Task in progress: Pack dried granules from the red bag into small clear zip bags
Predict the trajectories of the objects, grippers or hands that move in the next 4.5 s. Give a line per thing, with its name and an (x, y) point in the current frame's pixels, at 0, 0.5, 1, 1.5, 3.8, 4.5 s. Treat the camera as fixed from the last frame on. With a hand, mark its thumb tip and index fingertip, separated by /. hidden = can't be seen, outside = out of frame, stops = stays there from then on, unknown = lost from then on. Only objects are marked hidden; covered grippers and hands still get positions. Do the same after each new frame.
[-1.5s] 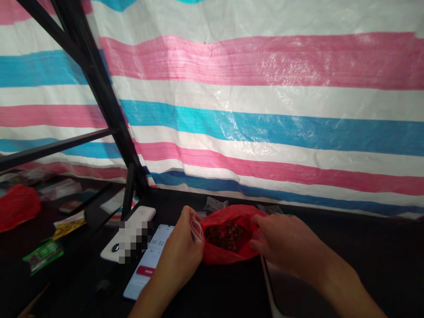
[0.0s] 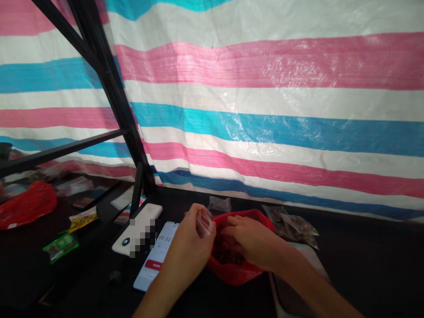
red plastic bag of granules: (237, 248) (235, 246) (231, 241) (224, 248) stops
small clear zip bag: (204, 224) (208, 230) (199, 226) (225, 231) (210, 230) (210, 220)
small clear plastic scoop cup: hidden hidden (230, 236) (229, 223) hidden (233, 244)
left hand: (214, 222)/(210, 217) (213, 233)/(217, 223) (202, 221)/(199, 208) (234, 229)/(230, 213) (220, 220)/(213, 216) (211, 225)/(209, 206)

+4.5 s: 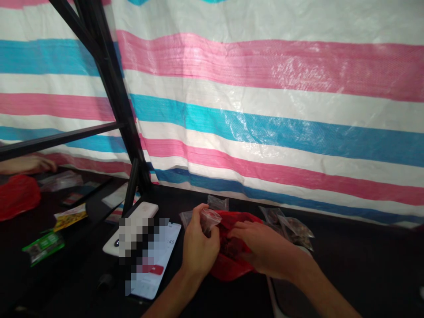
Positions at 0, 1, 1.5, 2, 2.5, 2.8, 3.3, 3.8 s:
small clear zip bag: (209, 221) (192, 220) (192, 230) (192, 230) (192, 227) (202, 225) (218, 233) (211, 228)
small clear plastic scoop cup: (232, 246) (222, 245) (221, 245) (222, 247) (223, 248) (229, 234) (226, 217) (223, 225)
left hand: (210, 225)/(208, 205) (199, 220)/(191, 211) (198, 224)/(190, 220) (198, 225)/(191, 219) (200, 223)/(191, 218) (209, 226)/(199, 212) (224, 231)/(218, 215) (221, 228)/(209, 208)
right hand: (243, 249)/(228, 241) (222, 238)/(220, 240) (232, 244)/(219, 241) (228, 232)/(223, 228) (230, 250)/(215, 244) (237, 243)/(228, 241) (237, 220)/(221, 215) (220, 238)/(217, 225)

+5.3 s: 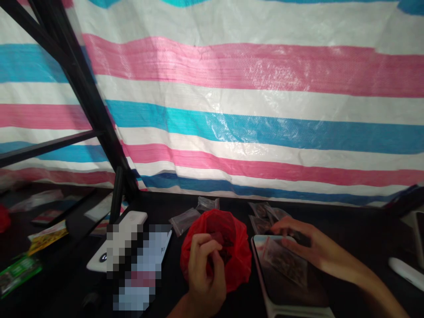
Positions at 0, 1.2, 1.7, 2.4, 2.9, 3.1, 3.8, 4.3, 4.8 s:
small clear zip bag: (284, 259) (232, 243) (251, 238) (286, 264) (287, 264) (284, 261) (233, 227) (232, 242) (234, 248)
small clear plastic scoop cup: (216, 240) (201, 238) (200, 242) (214, 240) hidden hidden hidden hidden hidden
left hand: (213, 248)/(222, 249) (196, 233)/(201, 235) (196, 235)/(200, 234) (208, 242)/(211, 241) (217, 255)/(226, 258) (217, 257)/(226, 258) (238, 237)/(238, 220) (225, 234)/(232, 230) (226, 237)/(234, 240)
right hand: (278, 237)/(270, 232) (237, 247)/(219, 235) (245, 244)/(239, 227) (284, 234)/(281, 232) (276, 235)/(273, 239) (280, 258)/(271, 236) (237, 239)/(237, 210) (235, 230)/(237, 235) (236, 232)/(238, 239)

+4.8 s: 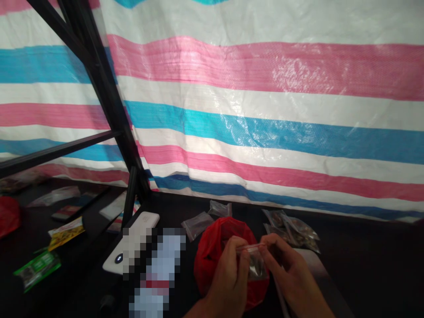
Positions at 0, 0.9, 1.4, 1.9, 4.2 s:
small clear zip bag: (255, 262) (259, 265) (324, 235) (323, 240) (323, 240)
small clear zip bag: (221, 209) (221, 209) (221, 209) (221, 209) (208, 227)
left hand: (245, 249)/(252, 252) (246, 251)/(250, 260) (248, 259)/(249, 239) (253, 273)/(265, 281) (211, 227)/(205, 220)
right hand: (258, 245)/(258, 251) (252, 252)/(251, 260) (328, 225)/(326, 223) unknown

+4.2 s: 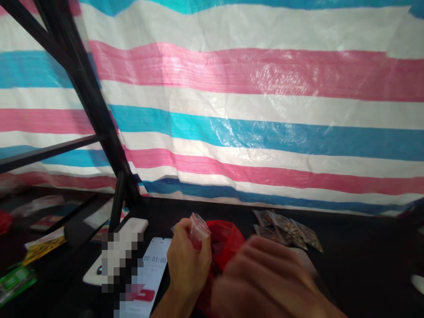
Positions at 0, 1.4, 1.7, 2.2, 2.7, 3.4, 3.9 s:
red plastic bag of granules: (224, 250) (235, 258) (235, 257) (230, 254) (230, 261) (231, 266) (231, 266)
small clear zip bag: (199, 230) (194, 226) (201, 234) (199, 240) (195, 230) (215, 243) (214, 243)
small clear plastic scoop cup: hidden hidden hidden hidden (232, 248) (230, 237) (218, 235)
left hand: (199, 229)/(193, 222) (199, 232)/(193, 216) (205, 233)/(206, 226) (207, 230)/(209, 225) (206, 234)/(198, 215) (223, 246)/(220, 227) (222, 240)/(215, 219)
right hand: (219, 250)/(223, 266) (252, 244)/(244, 246) (242, 244)/(232, 242) (238, 249)/(232, 244) (245, 256)/(234, 255) (231, 246)/(227, 244) (223, 235)/(206, 242)

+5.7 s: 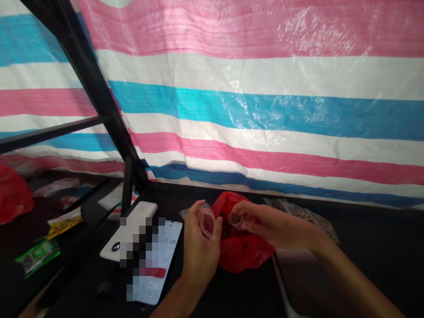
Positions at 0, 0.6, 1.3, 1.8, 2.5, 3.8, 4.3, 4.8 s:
red plastic bag of granules: (240, 237) (240, 237) (240, 237) (248, 237) (243, 237) (237, 242) (233, 240) (236, 247)
small clear zip bag: (209, 226) (213, 227) (211, 228) (216, 234) (208, 227) (204, 225) (201, 223) (216, 229)
small clear plastic scoop cup: (237, 218) (226, 209) (236, 219) (242, 225) hidden hidden (239, 236) (230, 222)
right hand: (240, 226)/(231, 224) (231, 215)/(217, 207) unknown

